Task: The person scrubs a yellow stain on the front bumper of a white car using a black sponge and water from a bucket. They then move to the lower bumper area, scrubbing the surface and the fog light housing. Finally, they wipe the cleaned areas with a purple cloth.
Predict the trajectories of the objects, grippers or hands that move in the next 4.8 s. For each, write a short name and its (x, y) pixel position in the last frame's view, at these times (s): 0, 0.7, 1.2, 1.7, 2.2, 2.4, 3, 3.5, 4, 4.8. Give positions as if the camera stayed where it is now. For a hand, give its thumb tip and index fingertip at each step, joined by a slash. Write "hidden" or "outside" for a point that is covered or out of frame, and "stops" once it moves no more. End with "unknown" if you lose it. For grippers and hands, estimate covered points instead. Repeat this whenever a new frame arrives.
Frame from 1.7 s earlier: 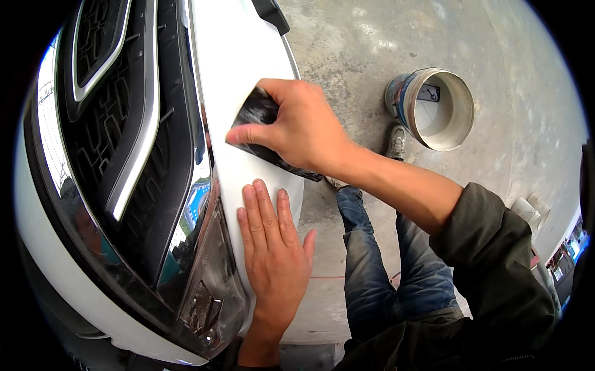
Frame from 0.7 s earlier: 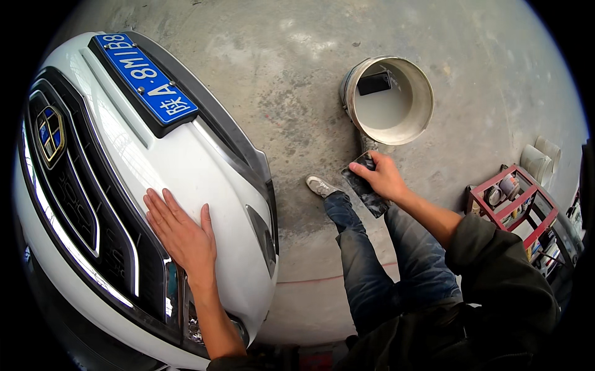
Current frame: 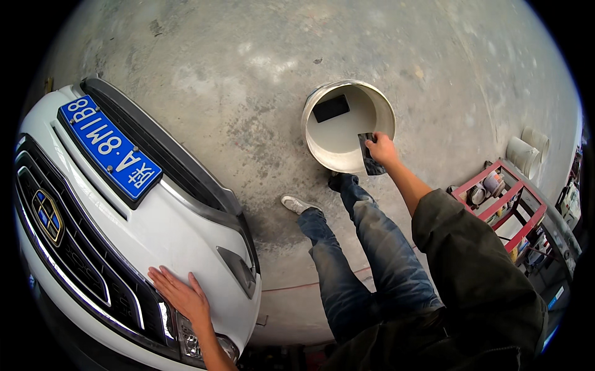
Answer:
white bucket with blue label: (349, 126) (350, 126) (348, 125) (349, 122) (350, 96) (338, 44) outside hidden (64, 54) (71, 58)
left hand: (186, 275)/(159, 266) (172, 251)/(141, 237) (212, 279)/(184, 267) (190, 264)/(160, 248) (80, 96)/(81, 88) (55, 109)/(56, 108) (40, 119)/(37, 122) unknown
right hand: (367, 141)/(375, 134) (309, 108)/(318, 103) (350, 126)/(353, 128) (360, 137)/(371, 151) (358, 99)/(369, 109) (343, 49)/(353, 56) outside unknown

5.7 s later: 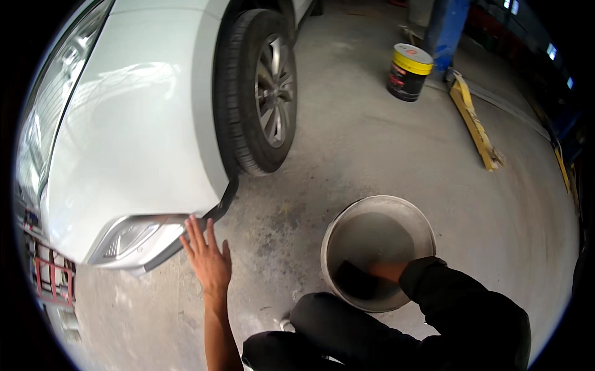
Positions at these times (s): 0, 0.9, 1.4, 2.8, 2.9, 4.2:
black sanding sponge sheet: hidden hidden hidden (377, 242) (374, 241) (360, 222)
left hand: (223, 242)/(206, 222) (285, 268)/(274, 258) (300, 275)/(291, 259) (381, 259)/(376, 257) (379, 255)/(370, 254) (369, 242)/(365, 232)
right hand: (368, 277)/(368, 273) (371, 258)/(372, 253) (378, 260)/(381, 253) (380, 224)/(386, 209) (379, 227)/(383, 213) (373, 235)/(371, 225)

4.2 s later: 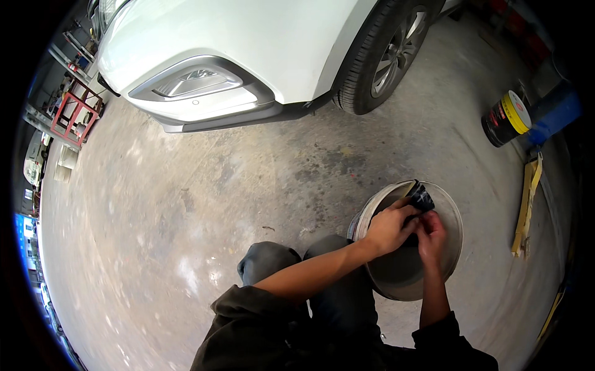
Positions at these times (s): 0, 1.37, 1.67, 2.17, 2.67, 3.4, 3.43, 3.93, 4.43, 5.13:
black sanding sponge sheet: (416, 202) (414, 221) (414, 216) (408, 232) (422, 224) (399, 130) (381, 120) (332, 155) (283, 88) (291, 88)
left hand: (416, 223)/(417, 213) (405, 221)/(404, 213) (404, 211)/(401, 215) (409, 214)/(401, 212) (354, 200)/(348, 192) (184, 30)/(206, 8) (176, 25)/(198, 4) (148, 15)/outside (141, 19)/outside (138, 21)/outside
right hand: (416, 222)/(421, 212) (411, 222)/(410, 215) (409, 216)/(412, 207) (397, 237)/(401, 214) (422, 228)/(414, 221) (390, 132)/(388, 122) (376, 125)/(376, 119) (328, 145)/(329, 141) (277, 100)/(315, 79) (281, 98)/(320, 71)

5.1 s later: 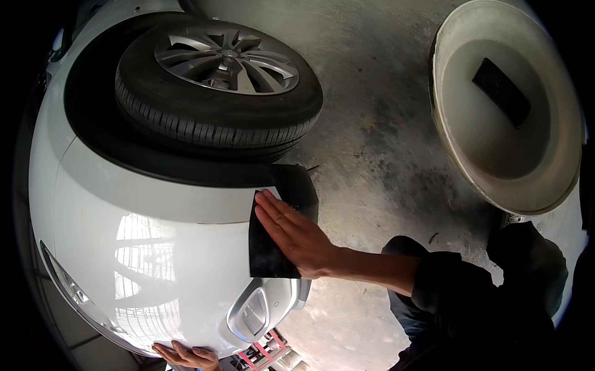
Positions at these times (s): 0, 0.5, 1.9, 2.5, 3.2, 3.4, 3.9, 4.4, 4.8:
black sanding sponge sheet: (271, 238) (227, 241) (230, 252) (221, 245) (230, 180) (216, 177) (207, 177) (283, 181) (279, 182)
right hand: (284, 242)/(249, 208) (255, 242)/(217, 206) (237, 252)/(201, 218) (245, 247)/(208, 209) (230, 190)/(229, 174) (214, 186)/(210, 176) (204, 190)/(210, 182) (275, 188)/(281, 181) (270, 189)/(277, 183)

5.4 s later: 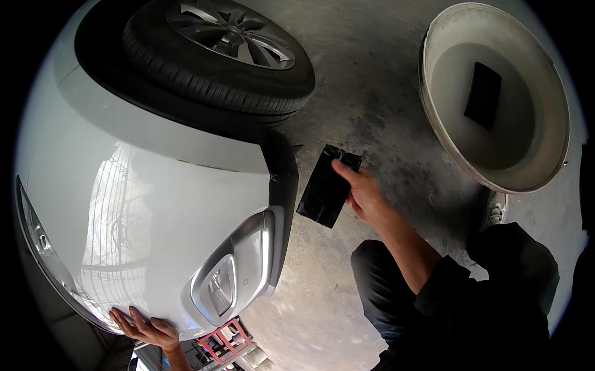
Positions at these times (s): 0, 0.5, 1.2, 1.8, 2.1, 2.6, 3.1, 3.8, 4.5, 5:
black sanding sponge sheet: (328, 185) (226, 207) (228, 174) (245, 229) (221, 224) (233, 237) (231, 239) (318, 209) (201, 143) (265, 165)
left hand: (149, 322)/(126, 306) (147, 322)/(124, 306) (147, 322)/(124, 307) (149, 323)/(125, 307) (149, 323)/(126, 307) (147, 326)/(123, 309) (148, 324)/(122, 307) (147, 317)/(119, 301) (311, 194)/(285, 174) (310, 204)/(281, 190)
right hand: (331, 161)/(325, 169) (245, 213)/(246, 164) (238, 198)/(255, 155) (258, 229)/(242, 201) (239, 239)/(215, 198) (245, 245)/(225, 208) (221, 261)/(243, 209) (302, 230)/(299, 180) (195, 173)/(217, 135) (263, 189)/(271, 159)

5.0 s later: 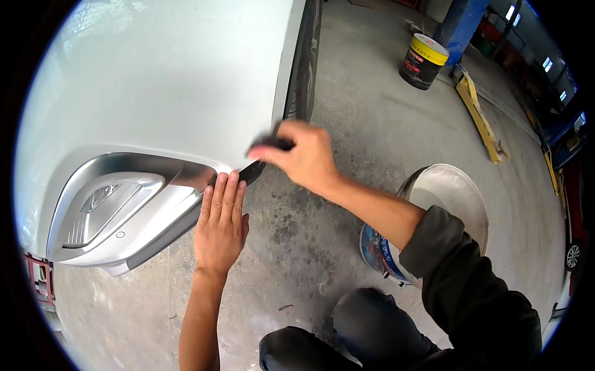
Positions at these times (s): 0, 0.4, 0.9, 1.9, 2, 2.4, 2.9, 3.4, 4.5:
black sanding sponge sheet: (271, 144) (259, 155) (252, 162) (248, 168) (245, 163) (244, 163) (210, 132) (214, 139) (242, 156)
left hand: (242, 215)/(239, 179) (247, 221)/(240, 183) (251, 220)/(242, 182) (265, 255)/(243, 224) (267, 261)/(245, 232) (263, 271)/(242, 245) (263, 275)/(243, 251) (265, 274)/(244, 250) (268, 274)/(246, 250)
right hand: (249, 159)/(276, 146) (237, 162)/(270, 152) (232, 169)/(264, 156) (226, 166)/(254, 165) (224, 163)/(254, 160) (223, 168)/(254, 164) (186, 139)/(214, 126) (184, 146)/(215, 130) (221, 158)/(248, 156)

